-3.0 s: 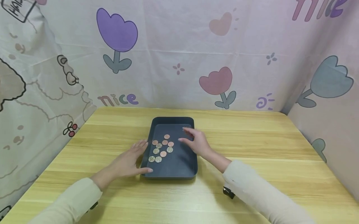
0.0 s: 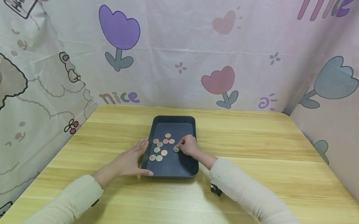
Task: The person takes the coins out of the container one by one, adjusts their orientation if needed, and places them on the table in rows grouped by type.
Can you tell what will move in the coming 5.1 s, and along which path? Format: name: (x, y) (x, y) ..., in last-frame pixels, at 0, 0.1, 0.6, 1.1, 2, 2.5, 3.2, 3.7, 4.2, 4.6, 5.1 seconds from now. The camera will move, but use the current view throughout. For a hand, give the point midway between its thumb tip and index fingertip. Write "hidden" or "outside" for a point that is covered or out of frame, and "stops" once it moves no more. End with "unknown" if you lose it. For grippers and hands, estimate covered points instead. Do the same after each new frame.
silver coin: (176, 149) (176, 146) (185, 141) (203, 137) (204, 143) stops
right hand: (175, 148) (176, 147) (184, 141) (202, 139) (206, 144) (201, 136) (172, 140) (160, 148) (159, 154) (159, 155) (162, 156)

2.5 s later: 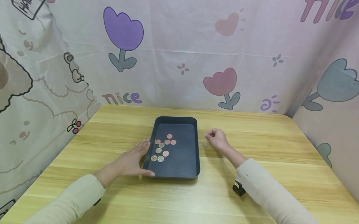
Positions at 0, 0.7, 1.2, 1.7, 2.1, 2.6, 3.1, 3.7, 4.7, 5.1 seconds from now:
copper coin: (165, 153) (165, 153) (165, 153) (165, 153) (166, 155) (168, 155) (171, 152) (185, 147) (207, 157) (207, 157)
right hand: (203, 137) (174, 140) (162, 149) (160, 154) (161, 156) (164, 157) (169, 151) (184, 148) (208, 159) (208, 156)

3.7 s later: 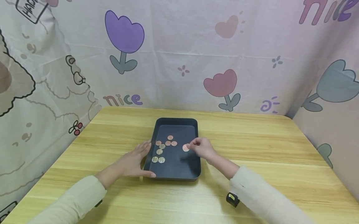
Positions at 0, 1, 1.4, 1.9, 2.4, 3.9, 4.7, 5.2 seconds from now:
copper coin: (186, 147) (207, 158) stops
silver coin: (162, 160) (162, 160) (162, 160) (162, 160) (162, 160) (162, 160) (171, 151) (188, 144)
right hand: (185, 148) (209, 160) (209, 157) (190, 147) (164, 150) (158, 162) (170, 151) (187, 145)

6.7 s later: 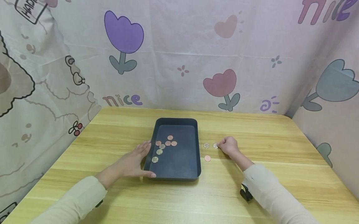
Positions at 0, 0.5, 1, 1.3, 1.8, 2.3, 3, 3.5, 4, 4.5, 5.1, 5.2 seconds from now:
silver coin: (155, 159) (155, 159) (155, 159) (155, 159) (155, 159) (155, 159) (159, 161) (168, 153) (186, 145) (206, 143) (220, 144) (221, 144)
right hand: (218, 148) (207, 139) (183, 141) (168, 147) (151, 158) (150, 161) (156, 161) (167, 154) (185, 146) (205, 144) (220, 145) (221, 146)

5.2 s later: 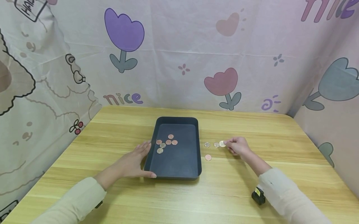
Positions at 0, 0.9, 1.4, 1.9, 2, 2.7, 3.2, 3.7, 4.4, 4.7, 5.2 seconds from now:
copper coin: (174, 142) (174, 142) (174, 142) (174, 142) (174, 142) (174, 142) (174, 142) (175, 144) (176, 143) (180, 140) (194, 141)
right hand: (222, 145) (227, 147) (215, 137) (192, 134) (188, 134) (170, 139) (170, 143) (171, 144) (174, 143) (178, 141) (193, 142)

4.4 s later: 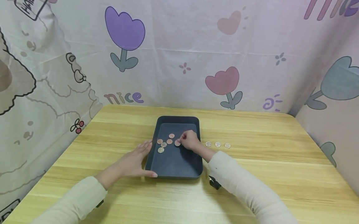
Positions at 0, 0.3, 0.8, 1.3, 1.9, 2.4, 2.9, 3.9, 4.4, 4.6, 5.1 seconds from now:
copper coin: (177, 142) (181, 140) (195, 140) (212, 149) (219, 157) (219, 158) (219, 158) hidden hidden hidden hidden
right hand: (175, 142) (179, 141) (194, 142) (212, 151) (219, 158) (219, 156) (201, 143) (172, 135) (165, 140) stops

